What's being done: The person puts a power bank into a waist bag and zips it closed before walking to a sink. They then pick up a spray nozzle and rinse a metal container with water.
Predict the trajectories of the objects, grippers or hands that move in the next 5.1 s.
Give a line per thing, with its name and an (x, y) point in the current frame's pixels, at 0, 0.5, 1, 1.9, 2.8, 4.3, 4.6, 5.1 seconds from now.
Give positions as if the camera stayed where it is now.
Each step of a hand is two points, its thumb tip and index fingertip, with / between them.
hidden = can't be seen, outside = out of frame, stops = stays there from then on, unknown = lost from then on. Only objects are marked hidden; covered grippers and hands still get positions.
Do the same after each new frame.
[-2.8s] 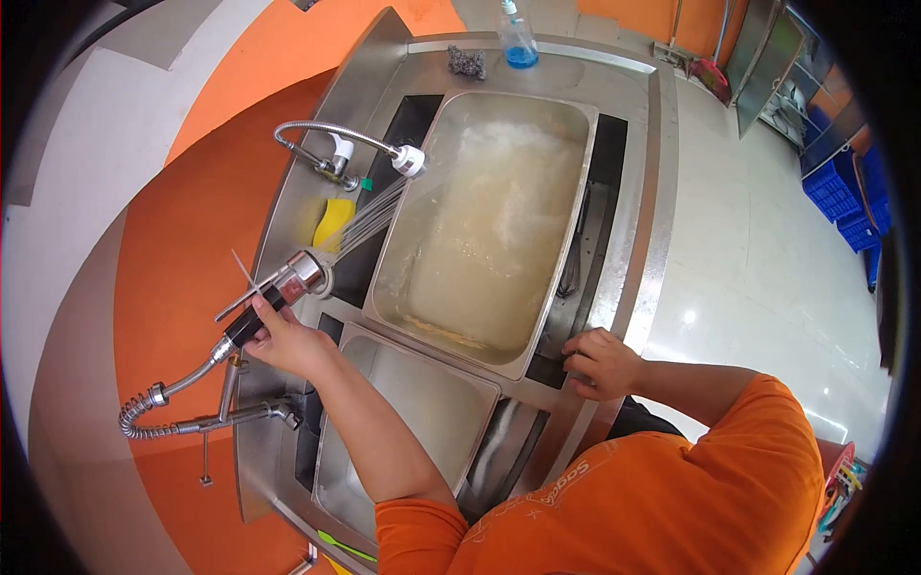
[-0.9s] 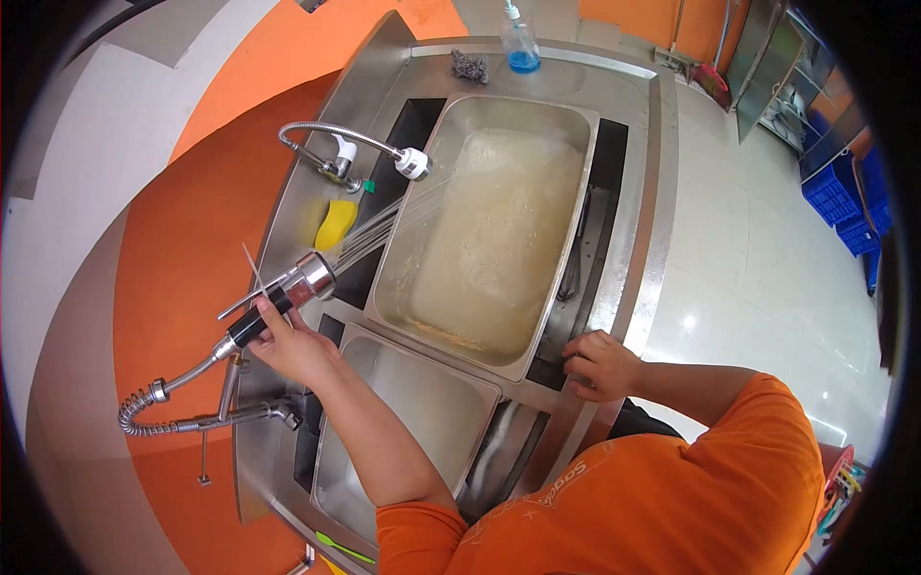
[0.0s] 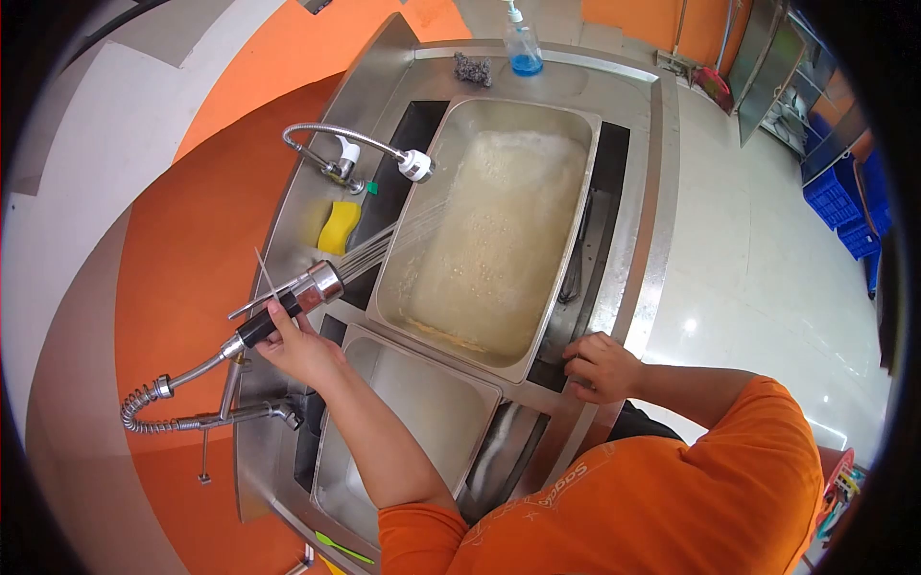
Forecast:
chrome spray nozzle with black grip: (285, 308) (286, 310) (292, 330) (298, 349) (302, 357) (302, 362) (301, 356) (290, 343)
left hand: (268, 303)/(261, 310) (266, 310)/(262, 314) (275, 329)/(268, 332) (286, 346)/(269, 345) (289, 352)/(273, 352) (290, 358)/(275, 359) (288, 352)/(274, 353) (280, 334)/(264, 340)

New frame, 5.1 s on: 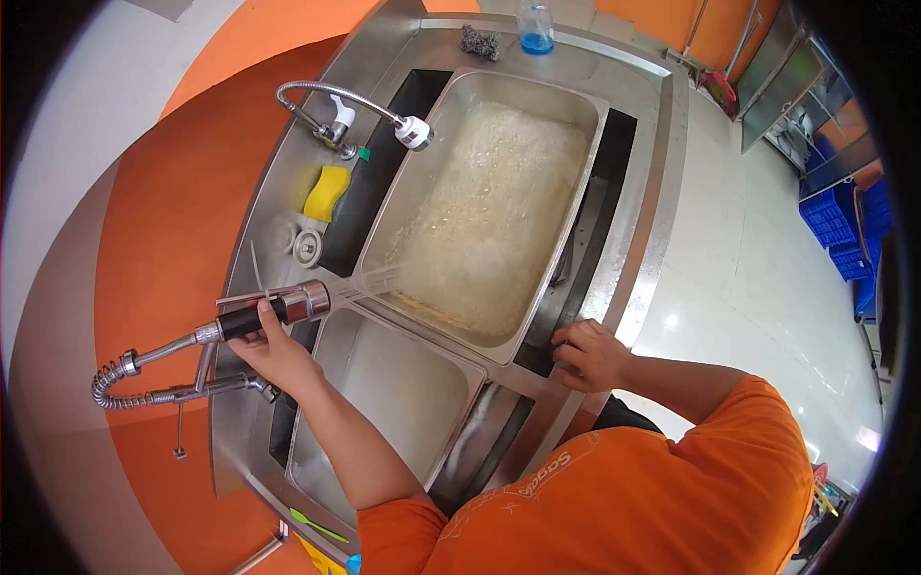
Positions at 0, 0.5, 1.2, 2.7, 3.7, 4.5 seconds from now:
chrome spray nozzle with black grip: (269, 312) (255, 299) (255, 303) (280, 337) (261, 302) (241, 291)
left hand: (259, 303)/(242, 309) (247, 285)/(225, 297) (245, 292)/(222, 305) (270, 327)/(254, 331) (250, 279)/(234, 289) (226, 264)/(210, 289)

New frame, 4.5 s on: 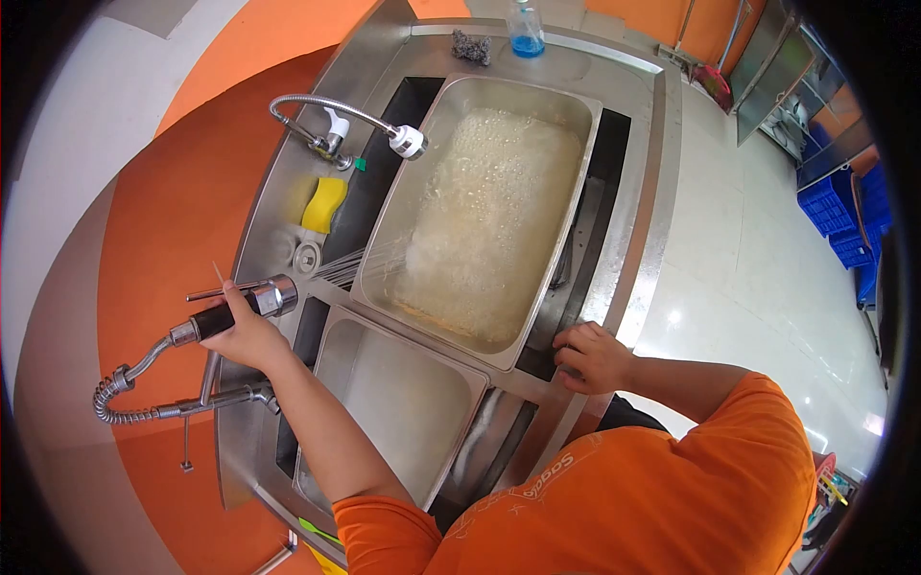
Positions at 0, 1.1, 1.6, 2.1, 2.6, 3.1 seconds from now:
chrome spray nozzle with black grip: (242, 306) (264, 326) (280, 338) (278, 338) (227, 296) (177, 274)
left hand: (226, 280)/(212, 305) (249, 299)/(234, 314) (267, 315)/(251, 328) (265, 312)/(247, 326) (219, 264)/(200, 281) (174, 242)/(159, 251)

